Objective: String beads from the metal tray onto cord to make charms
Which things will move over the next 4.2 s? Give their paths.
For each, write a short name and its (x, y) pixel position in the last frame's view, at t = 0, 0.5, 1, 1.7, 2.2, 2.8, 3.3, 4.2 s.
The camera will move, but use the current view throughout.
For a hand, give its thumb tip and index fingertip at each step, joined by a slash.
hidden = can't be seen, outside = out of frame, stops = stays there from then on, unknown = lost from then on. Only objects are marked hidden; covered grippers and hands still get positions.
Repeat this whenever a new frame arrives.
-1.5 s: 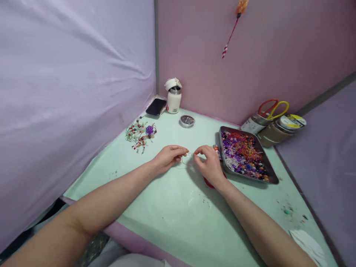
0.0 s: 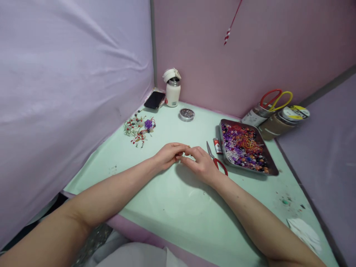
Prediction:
thin cord with small bead: (183, 154) (181, 152) (187, 149) (189, 149) (194, 149) (194, 149) (193, 149) (191, 149)
right hand: (184, 160)/(180, 158) (182, 162)/(182, 165) (187, 149)/(191, 154) (190, 147)/(194, 151) (199, 141)/(200, 142) (209, 134)/(212, 137) (203, 141)/(206, 138) (194, 149)/(194, 146)

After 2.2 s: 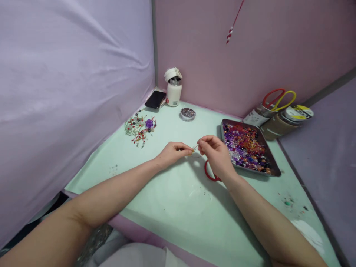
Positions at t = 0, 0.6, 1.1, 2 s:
right hand: (201, 142)/(202, 143) (210, 135)/(214, 137) (204, 141)/(207, 138) (195, 149)/(195, 146)

